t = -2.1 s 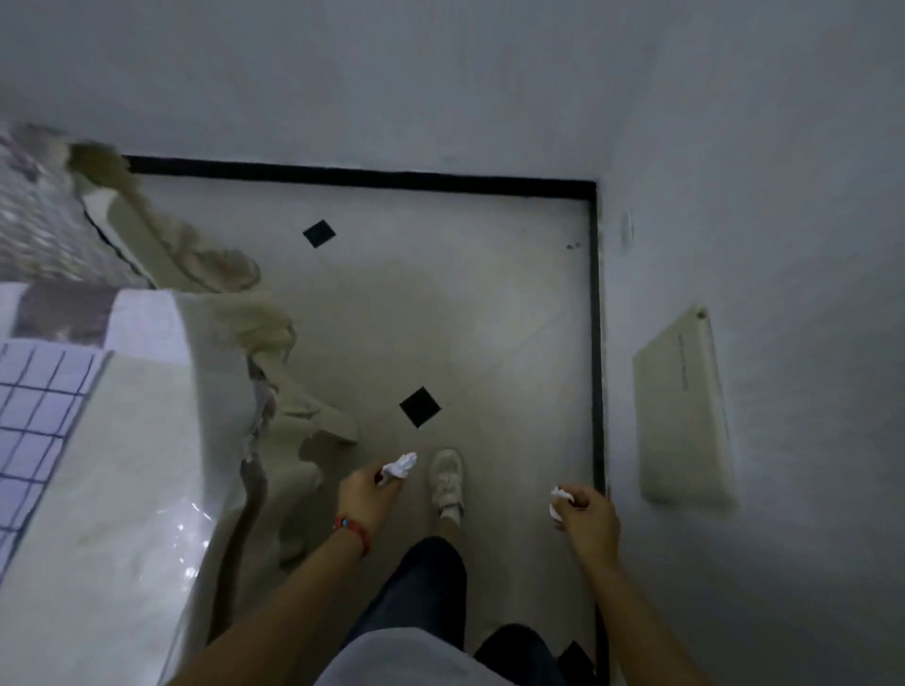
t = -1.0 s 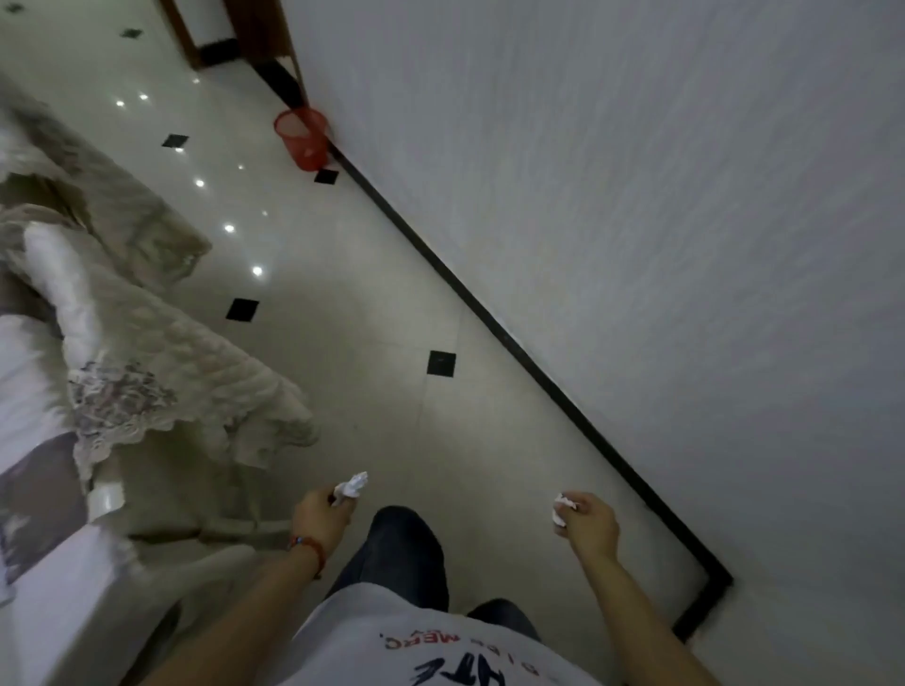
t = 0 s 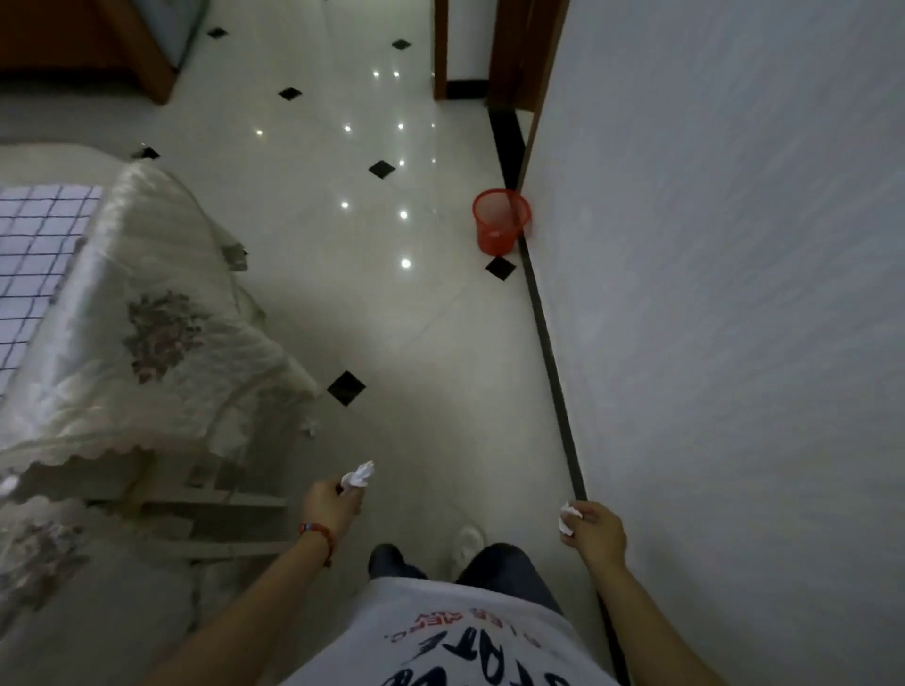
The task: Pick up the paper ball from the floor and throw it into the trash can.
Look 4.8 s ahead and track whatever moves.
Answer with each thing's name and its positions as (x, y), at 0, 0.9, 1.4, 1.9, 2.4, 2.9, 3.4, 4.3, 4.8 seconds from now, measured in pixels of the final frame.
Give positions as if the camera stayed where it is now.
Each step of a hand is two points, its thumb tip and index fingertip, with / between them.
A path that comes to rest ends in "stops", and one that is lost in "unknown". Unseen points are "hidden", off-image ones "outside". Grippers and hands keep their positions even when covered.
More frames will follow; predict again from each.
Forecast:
crumpled white paper ball: (359, 475) (383, 215) (406, 192) (444, 166) (460, 192) (478, 226) (498, 229) (498, 229) hidden
crumpled white paper ball: (567, 518) (513, 195) (536, 100) (528, 96) (498, 123) (504, 148) (504, 146) hidden hidden
left hand: (370, 469)/(364, 504) (394, 121)/(392, 137) (427, 98)/(427, 102) (464, 66)/(457, 62) (482, 106)/(473, 109) (490, 154)/(486, 158) (484, 131)/(483, 138) (459, 134)/(459, 143) (422, 200)/(422, 206)
right hand: (563, 516)/(560, 515) (513, 210)/(513, 210) (532, 118)/(533, 114) (526, 115)/(528, 118) (496, 138)/(499, 143) (500, 165)/(501, 158) (500, 163)/(503, 171) (358, 177)/(358, 188) (297, 211)/(302, 216)

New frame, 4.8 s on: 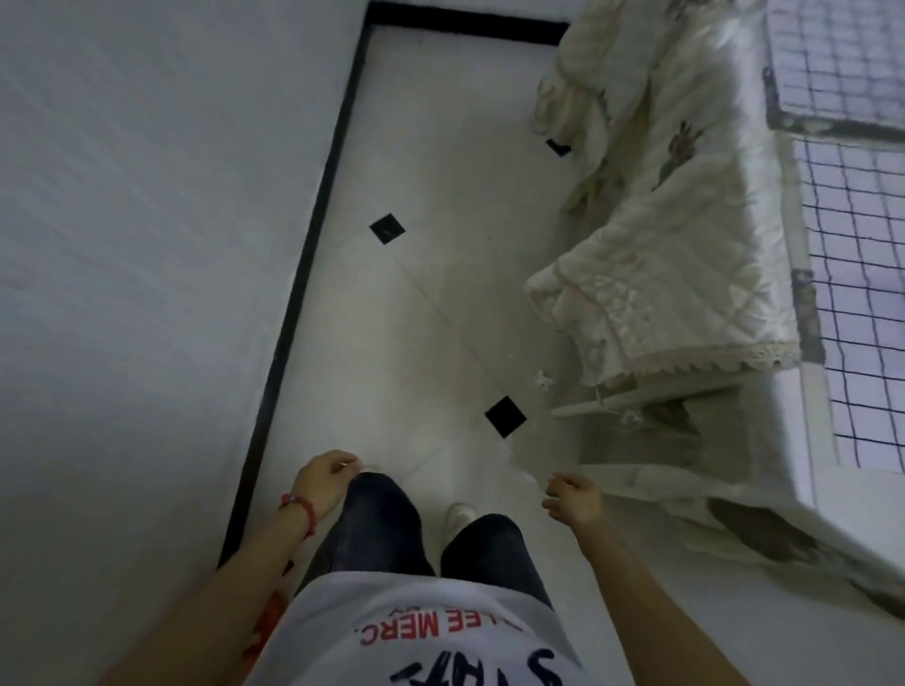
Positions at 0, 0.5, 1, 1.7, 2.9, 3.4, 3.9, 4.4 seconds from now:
crumpled white paper ball: (543, 379) (543, 379) (543, 379) (539, 379) (515, 385) (532, 410) (535, 418) (538, 425)
left hand: (355, 466)/(359, 468) (348, 345)/(349, 350) (419, 348)/(418, 351) (468, 372)/(468, 371) (515, 383)/(519, 386) (532, 403)/(534, 402) (535, 412)/(536, 410) (539, 419)/(541, 418)
right hand: (552, 484)/(545, 484) (514, 397)/(512, 397) (513, 372)/(516, 375) (530, 379)/(539, 377) (515, 382)/(516, 382) (538, 420)/(541, 418) (589, 419)/(597, 417) (608, 417)/(625, 415)

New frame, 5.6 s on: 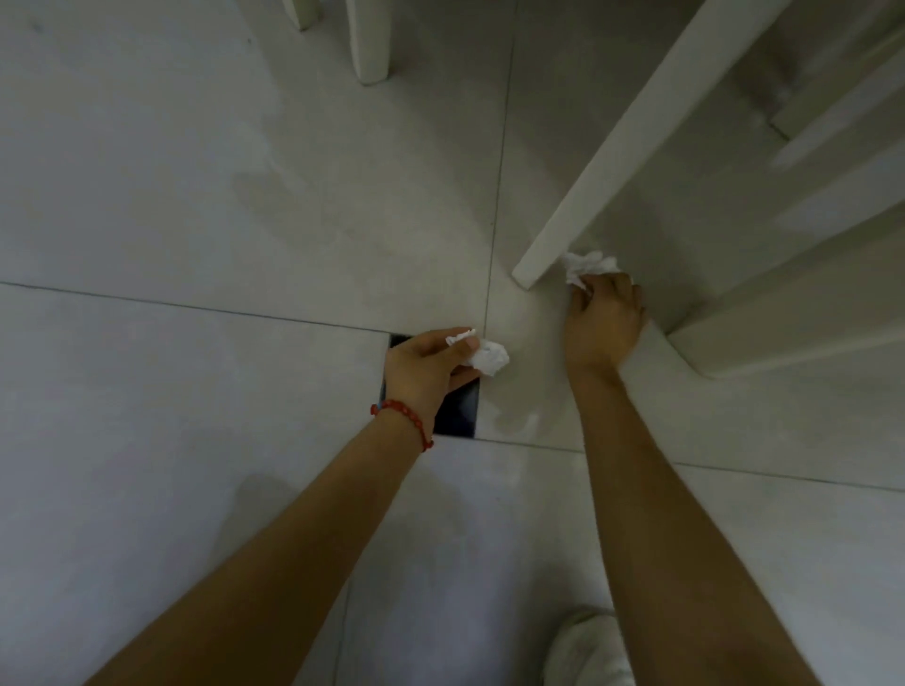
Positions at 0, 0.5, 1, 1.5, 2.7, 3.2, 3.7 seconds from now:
crumpled white paper ball: (486, 355) (345, 413) hidden hidden hidden hidden hidden
crumpled white paper ball: (590, 267) (449, 396) hidden hidden hidden hidden hidden
left hand: (474, 340)/(472, 334) (331, 401)/(337, 393) unknown
right hand: (580, 287)/(590, 279) (460, 409)/(459, 405) unknown

